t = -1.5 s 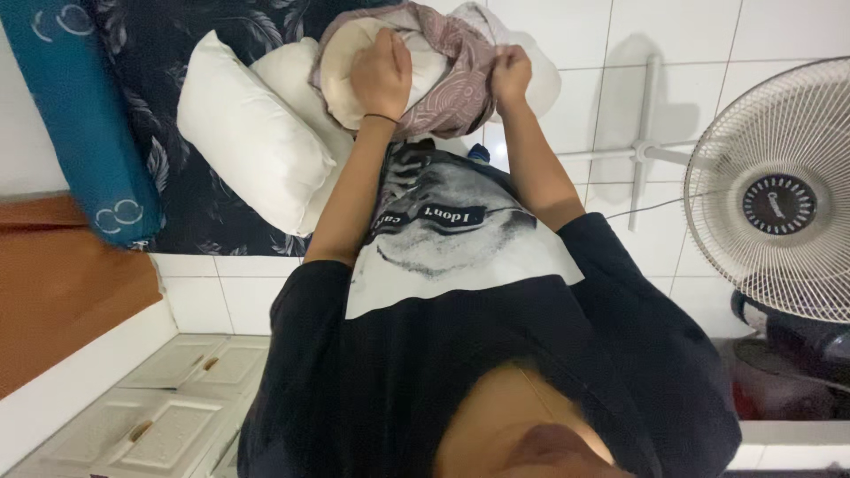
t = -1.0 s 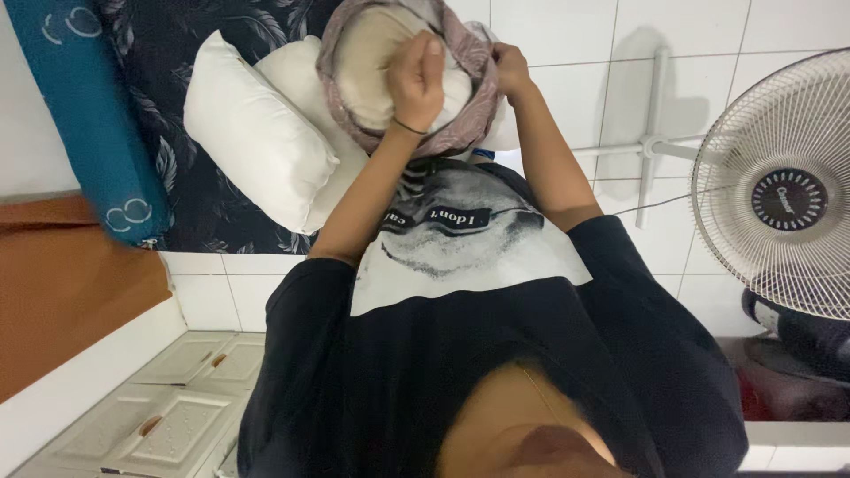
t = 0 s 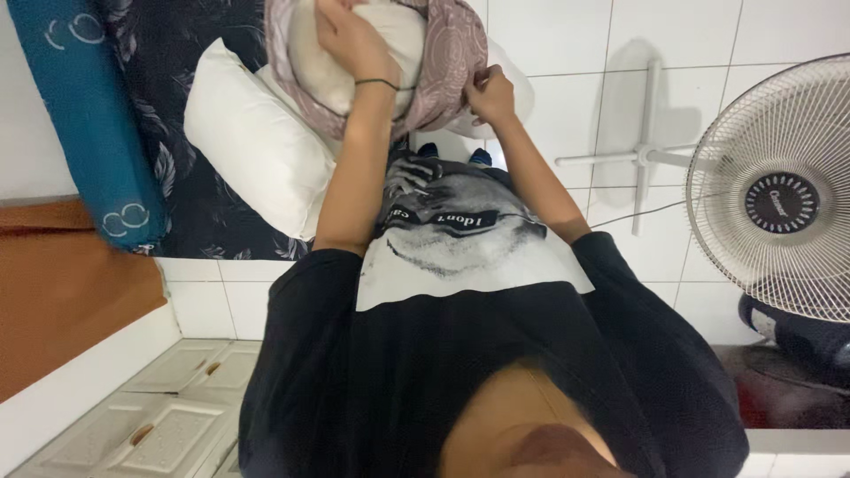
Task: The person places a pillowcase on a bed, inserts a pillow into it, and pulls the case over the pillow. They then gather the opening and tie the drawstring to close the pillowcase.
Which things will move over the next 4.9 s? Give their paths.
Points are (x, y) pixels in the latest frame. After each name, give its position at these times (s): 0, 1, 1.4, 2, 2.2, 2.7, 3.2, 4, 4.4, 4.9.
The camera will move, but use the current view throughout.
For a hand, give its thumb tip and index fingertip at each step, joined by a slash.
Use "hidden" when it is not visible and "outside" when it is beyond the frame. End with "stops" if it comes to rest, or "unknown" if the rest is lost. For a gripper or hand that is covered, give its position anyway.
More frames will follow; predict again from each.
mauve patterned pillowcase: (445, 66) (457, 65) (462, 101) (458, 103) (451, 104) (424, 61) (407, 84) (436, 107) (428, 125) (413, 92)
white bolster pillow: (382, 50) (374, 59) (409, 65) (388, 73) (374, 68) (367, 67) (428, 71) (456, 104) (447, 120) (450, 87)
left hand: outside/(350, 7) (293, 15)/(314, 23) outside/(383, 30) (322, 23)/(339, 55) (281, 19)/(304, 54) (250, 47)/(271, 64) (428, 86)/(399, 5) (453, 156)/(453, 124) (452, 149)/(456, 135) (400, 151)/(397, 141)
right hand: (468, 82)/(480, 76) (502, 34)/(506, 16) (459, 76)/(466, 54) (443, 73)/(450, 53) (453, 77)/(459, 69) (497, 43)/(490, 45) (496, 50)/(497, 48) (553, 68)/(566, 58) (493, 82)/(503, 72) (533, 30)/(536, 33)

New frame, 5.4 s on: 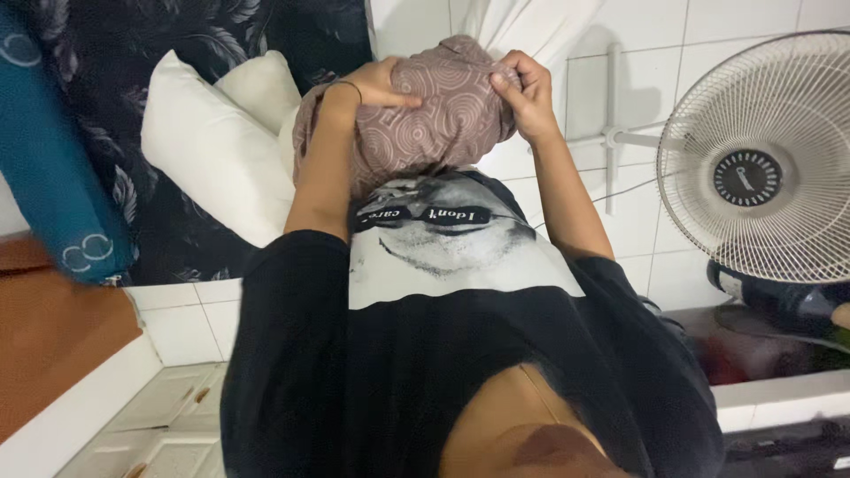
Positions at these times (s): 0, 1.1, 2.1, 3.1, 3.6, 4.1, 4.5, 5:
mauve patterned pillowcase: (412, 119) (421, 132) (392, 108) (387, 132) (397, 109) (413, 119) (432, 125) (406, 127)
white bolster pillow: (452, 86) (433, 122) (444, 61) (425, 125) (436, 86) (463, 54) (459, 104) (452, 118)
left hand: (418, 104)/(399, 54) (443, 177)/(447, 159) (394, 119)/(373, 95) (448, 174)/(443, 154) (423, 156)/(417, 133) (432, 54)/(434, 21) (445, 129)/(420, 88) (460, 143)/(433, 106)
right hand: (495, 75)/(501, 78) (491, 45)/(488, 27) (463, 58)/(470, 52) (514, 65)/(520, 51) (524, 18)/outside (484, 64)/(473, 44) (520, 34)/(527, 18) (475, 39)/(482, 28)

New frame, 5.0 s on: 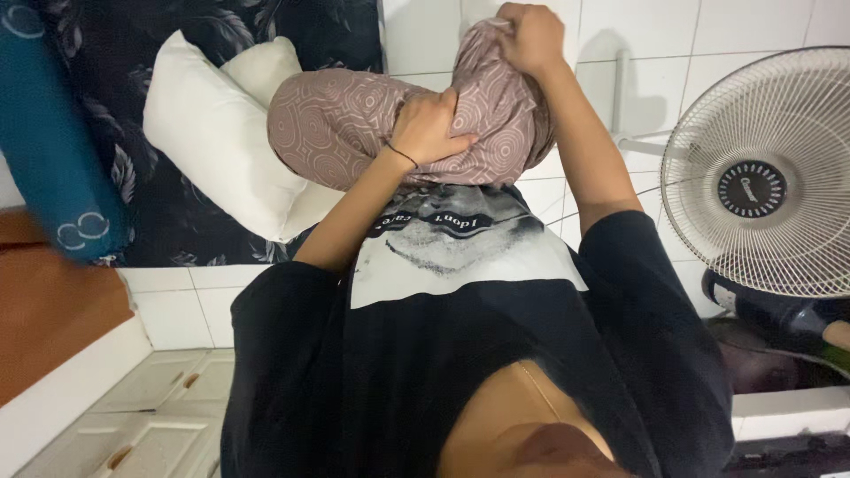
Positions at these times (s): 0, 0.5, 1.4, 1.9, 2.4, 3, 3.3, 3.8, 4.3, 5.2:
mauve patterned pillowcase: (418, 119) (401, 119) (361, 67) (442, 81) (424, 100) (406, 123) (402, 114) (403, 126) (410, 122) (438, 65)
white bolster pillow: (465, 113) (447, 104) (409, 74) (492, 25) (498, 5) (489, 8) (478, 37) (457, 115) (466, 88) outside
left hand: (473, 138)/(447, 100) (440, 127)/(433, 78) (407, 112)/(415, 100) (406, 33)/(402, 20) (440, 7)/(448, 12) (472, 37)/(469, 24) (422, 91)/(400, 33) (469, 163)/(445, 116) (444, 140)/(420, 85) outside
right hand: (492, 35)/(499, 24) outside (497, 4)/(506, 13) (550, 1)/(550, 3) (525, 61)/(528, 56) (484, 67)/(490, 39) (481, 57)/(475, 44) (488, 30)/(498, 16) outside (583, 8)/outside

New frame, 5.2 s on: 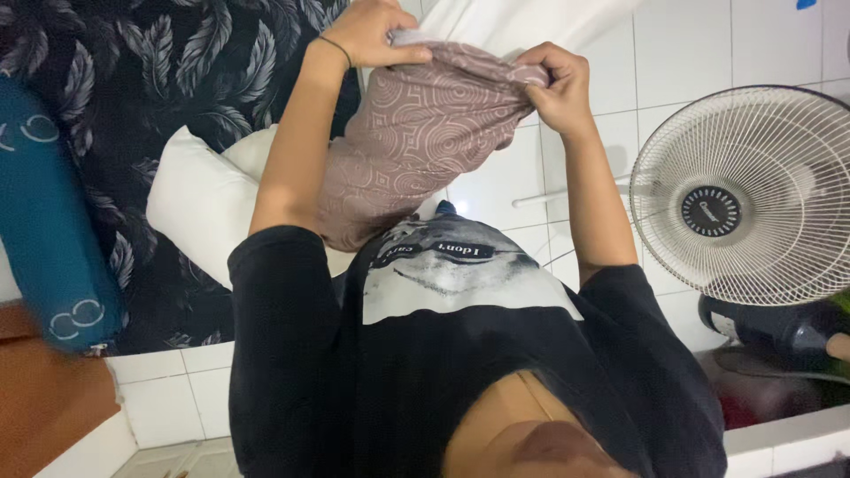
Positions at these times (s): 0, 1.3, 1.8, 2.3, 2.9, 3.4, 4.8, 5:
mauve patterned pillowcase: (418, 133) (429, 159) (433, 173) (430, 177) (437, 165) (461, 166) (459, 144) (464, 144)
white bolster pillow: (471, 46) (477, 87) (475, 155) (470, 161) (489, 88) (503, 75) (485, 63) (489, 60)
left hand: (425, 60)/(411, 33) (407, 154)/(397, 120) (459, 197)/(436, 194) (453, 198)/(433, 199) (420, 93)/(427, 84) (443, 81)/(454, 64) (438, 112)/(419, 98) (455, 110)/(432, 106)
right hand: (531, 81)/(524, 64) (459, 90)/(459, 85) (475, 109)/(476, 85) (511, 68)/(521, 66) (491, 122)/(489, 112) (501, 100)/(508, 89) (543, 84)/(547, 79) (547, 59)/(557, 34)

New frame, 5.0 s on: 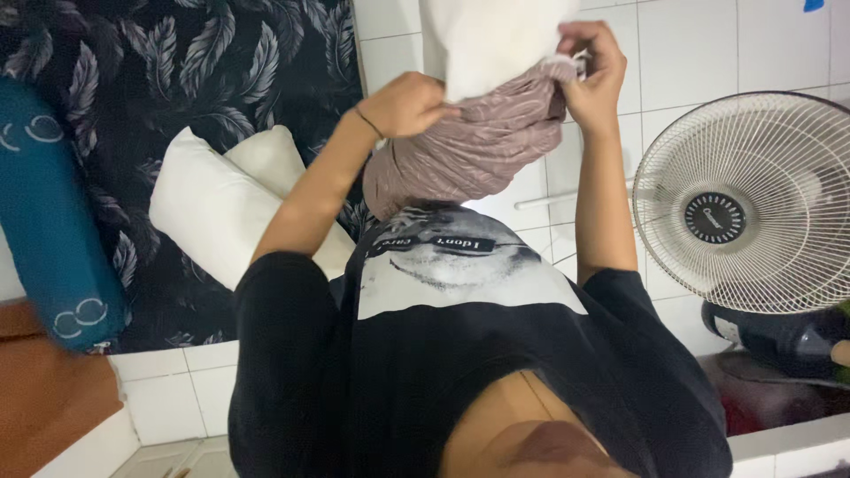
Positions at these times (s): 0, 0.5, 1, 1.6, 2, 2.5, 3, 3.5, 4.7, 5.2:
mauve patterned pillowcase: (465, 149) (454, 167) (437, 145) (439, 140) (402, 187) (492, 57) (454, 37) (471, 59) (443, 181) (476, 130)
white bolster pillow: (491, 64) (459, 67) (468, 76) (527, 91) (480, 112) (467, 160) (473, 153) (471, 163) (411, 108) (460, 75)
left hand: (457, 114)/(434, 110) (480, 126)/(461, 117) (401, 125)/(402, 98) (422, 107)/(431, 91) (408, 110)/(422, 109) (414, 90)/(405, 87) (425, 65)/(417, 46) (420, 90)/(417, 71) (378, 110)/(389, 104) (447, 101)/(439, 79)
right hand: (551, 63)/(561, 38) (477, 67)/(511, 33) (525, 72)/(513, 68) (571, 46)/(551, 43) (532, 76)/(515, 81) (516, 78)/(530, 75) (532, 57)/(543, 53) (526, 65)/(536, 60) (504, 70)/(485, 63) (524, 49)/(516, 45)

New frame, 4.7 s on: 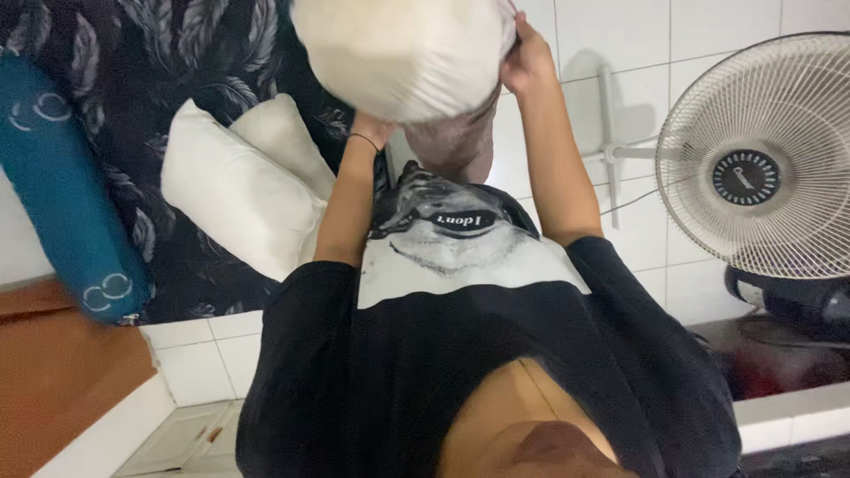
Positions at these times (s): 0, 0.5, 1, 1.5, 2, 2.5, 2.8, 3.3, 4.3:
mauve patterned pillowcase: (454, 143) (489, 86) (490, 113) (474, 104) (455, 115) (462, 118) (472, 114) (456, 119) (473, 23)
white bolster pillow: (418, 64) (471, 23) (455, 19) (464, 23) (464, 39) (475, 40) (477, 35) (464, 31) (476, 105)
left hand: (384, 67)/(395, 61) (456, 54)/(447, 28) (503, 70)/(492, 37) (455, 60)/(449, 70) (433, 80)/(417, 81) (467, 75)/(457, 74) (471, 87)/(458, 79) (423, 107)/(415, 86) (428, 68)/(424, 59)
right hand: (520, 15)/(498, 9) outside outside outside outside (536, 5)/outside (530, 10)/(541, 3) outside (519, 22)/(521, 29)

